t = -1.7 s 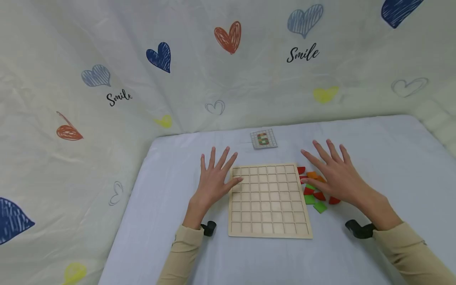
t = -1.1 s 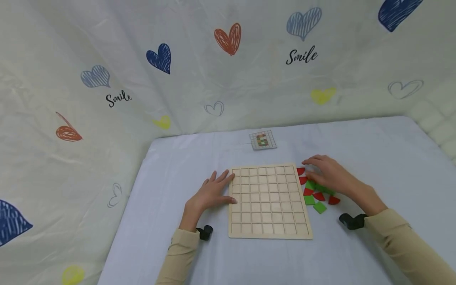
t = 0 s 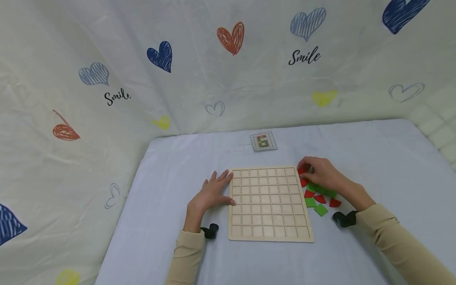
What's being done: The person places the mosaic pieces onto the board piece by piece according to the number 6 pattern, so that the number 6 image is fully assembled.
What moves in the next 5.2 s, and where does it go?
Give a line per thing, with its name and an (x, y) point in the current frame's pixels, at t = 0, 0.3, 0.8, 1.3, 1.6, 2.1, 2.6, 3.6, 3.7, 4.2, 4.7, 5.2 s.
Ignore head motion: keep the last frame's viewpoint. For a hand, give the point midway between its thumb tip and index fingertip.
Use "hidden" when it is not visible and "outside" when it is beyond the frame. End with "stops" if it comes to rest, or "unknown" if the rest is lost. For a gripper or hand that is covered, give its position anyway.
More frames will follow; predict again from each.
red quarter-circle mosaic piece: (301, 171) (300, 169) (294, 170) (281, 178) (274, 179) stops
right hand: (307, 174) (304, 173) (299, 172) (286, 175) (278, 177) (277, 179) (287, 177) (315, 179) (315, 179) (316, 178) (316, 175) (311, 174)

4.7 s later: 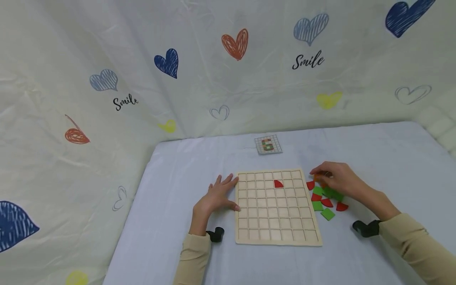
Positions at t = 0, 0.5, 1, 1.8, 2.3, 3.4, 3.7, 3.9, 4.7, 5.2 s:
orange square mosaic piece: (317, 177) (310, 175) (299, 177) (280, 181) (272, 183) stops
right hand: (321, 178) (317, 176) (307, 178) (288, 182) (279, 184) (283, 184) (295, 184) (303, 186) (315, 188) (314, 187)

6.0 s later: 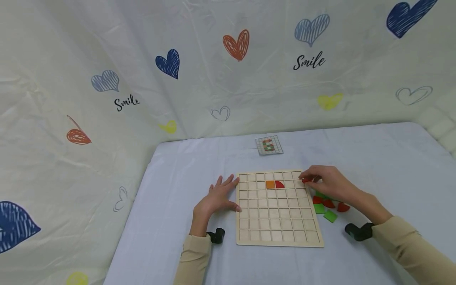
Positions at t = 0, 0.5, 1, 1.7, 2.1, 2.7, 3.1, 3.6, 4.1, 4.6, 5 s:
red quarter-circle mosaic piece: (306, 180) (290, 183) (281, 183) (264, 185) stops
right hand: (309, 183) (295, 183) (286, 182) (271, 183) (268, 184) (266, 185) (272, 183) (286, 184) (305, 187) (322, 193) (324, 194)

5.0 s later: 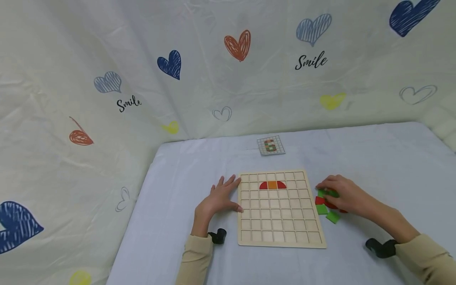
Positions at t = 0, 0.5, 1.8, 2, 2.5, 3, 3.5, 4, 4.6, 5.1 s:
green square mosaic piece: (322, 193) (324, 194) (310, 187) (306, 187) (296, 186) (287, 186) (277, 188) (267, 192) (264, 193) (264, 194)
right hand: (327, 195) (328, 198) (317, 188) (313, 189) (303, 189) (294, 189) (283, 190) (273, 194) (270, 196) (277, 195)

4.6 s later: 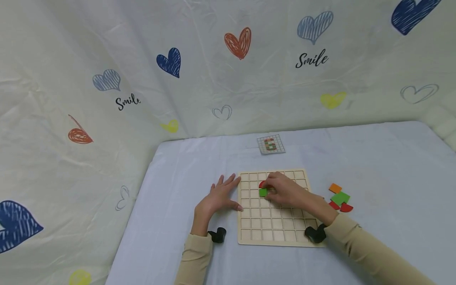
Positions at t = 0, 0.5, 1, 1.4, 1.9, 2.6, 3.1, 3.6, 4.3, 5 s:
orange square mosaic piece: (335, 188) (335, 188) (335, 188) (335, 188) (335, 188) (335, 188) (335, 187) (331, 184) (320, 186) (304, 192)
right hand: (270, 195) (277, 194) (293, 192) (311, 192) (329, 191) (341, 191) (339, 189) (337, 184) (328, 189) (312, 194)

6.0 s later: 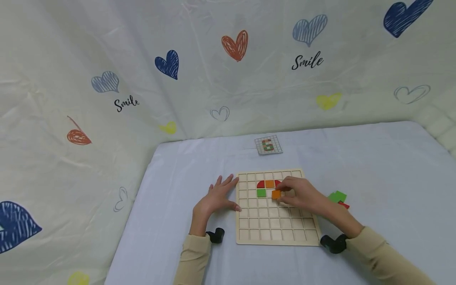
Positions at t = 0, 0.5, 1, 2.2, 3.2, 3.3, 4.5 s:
orange square mosaic piece: (276, 195) (267, 198) (264, 200) stops
right hand: (284, 196) (274, 199) (271, 201) (275, 203) (316, 200) (318, 200) (319, 203)

